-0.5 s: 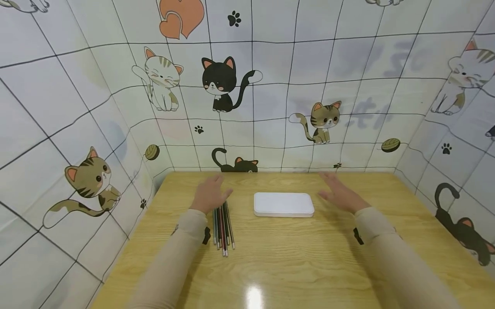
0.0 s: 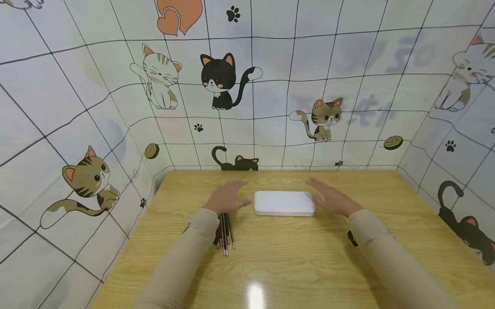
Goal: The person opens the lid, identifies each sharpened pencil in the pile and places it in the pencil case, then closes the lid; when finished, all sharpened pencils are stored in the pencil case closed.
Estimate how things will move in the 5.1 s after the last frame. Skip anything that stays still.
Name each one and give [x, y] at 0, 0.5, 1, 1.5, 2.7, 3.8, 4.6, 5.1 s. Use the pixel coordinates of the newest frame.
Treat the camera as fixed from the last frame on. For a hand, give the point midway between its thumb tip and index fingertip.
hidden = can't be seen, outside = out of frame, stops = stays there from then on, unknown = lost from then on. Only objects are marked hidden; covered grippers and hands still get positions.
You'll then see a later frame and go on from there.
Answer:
left hand: [252, 191] [260, 196] [262, 202] stops
right hand: [313, 189] [308, 199] [307, 203] [306, 203] [300, 205] [297, 202] [298, 202] [303, 202]

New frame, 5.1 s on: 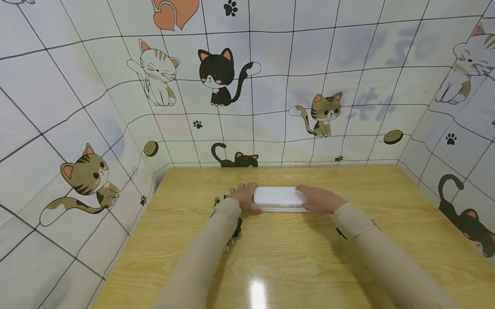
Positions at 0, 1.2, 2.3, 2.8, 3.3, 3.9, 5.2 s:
white plastic pencil case: [282, 198] [283, 192] [281, 189] stops
left hand: [264, 199] [261, 195] [261, 192] [261, 191] [262, 192] [262, 191] [212, 198]
right hand: [303, 198] [303, 167] [304, 163] [309, 169] [306, 196] stops

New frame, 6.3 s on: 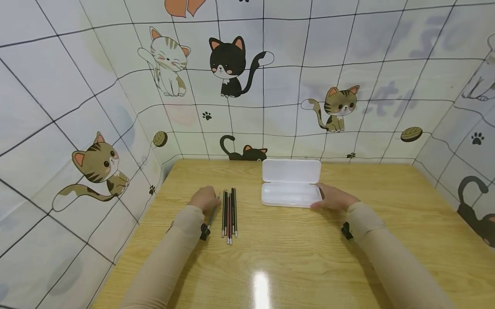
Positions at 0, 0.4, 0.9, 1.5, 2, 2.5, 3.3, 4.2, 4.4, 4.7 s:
teal pencil: [214, 213] [213, 213] [209, 213] [210, 205] [212, 200] [225, 188] [234, 181] [243, 177] [245, 177] [250, 176]
left hand: [219, 205] [216, 207] [218, 203] [218, 195] [221, 189] [233, 179] [240, 172] [247, 168] [250, 167] [255, 166]

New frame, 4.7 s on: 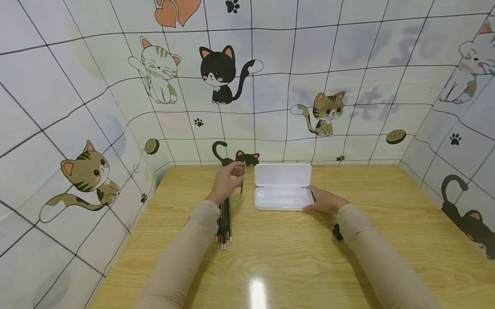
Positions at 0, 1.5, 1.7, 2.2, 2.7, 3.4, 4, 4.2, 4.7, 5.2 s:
teal pencil: [242, 180] [258, 179] [261, 179] [263, 180] [264, 180] [274, 181] [283, 189] [283, 190] [284, 194] [282, 197]
left hand: [247, 171] [264, 169] [267, 169] [269, 174] [270, 175] [280, 181] [287, 191] stops

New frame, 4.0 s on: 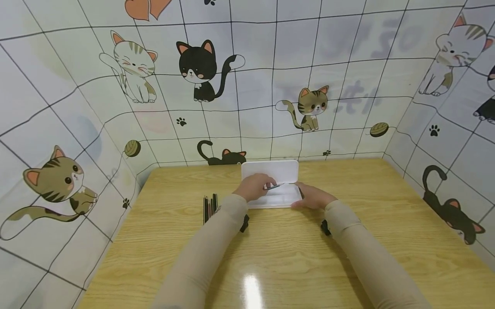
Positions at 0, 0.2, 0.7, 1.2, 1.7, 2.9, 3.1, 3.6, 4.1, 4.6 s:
left hand: [275, 189] [275, 189] [275, 192] [275, 192] [256, 186] [211, 183] [205, 189] [206, 203] [205, 209] [201, 212]

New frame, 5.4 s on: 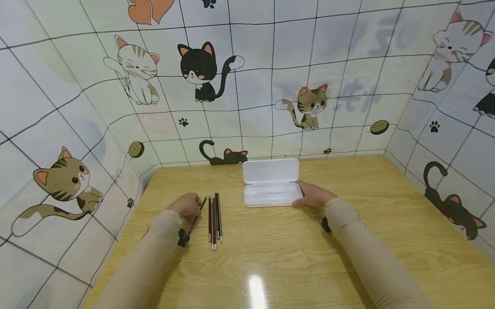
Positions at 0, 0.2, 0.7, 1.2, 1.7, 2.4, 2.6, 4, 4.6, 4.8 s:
dark brown pencil: [196, 217] [195, 217] [193, 213] [191, 209] [192, 203] [197, 199] [200, 196] [216, 174] [227, 172] [232, 171]
left hand: [203, 211] [203, 209] [202, 204] [200, 198] [200, 192] [205, 186] [207, 183] [219, 167] [230, 164] [235, 163]

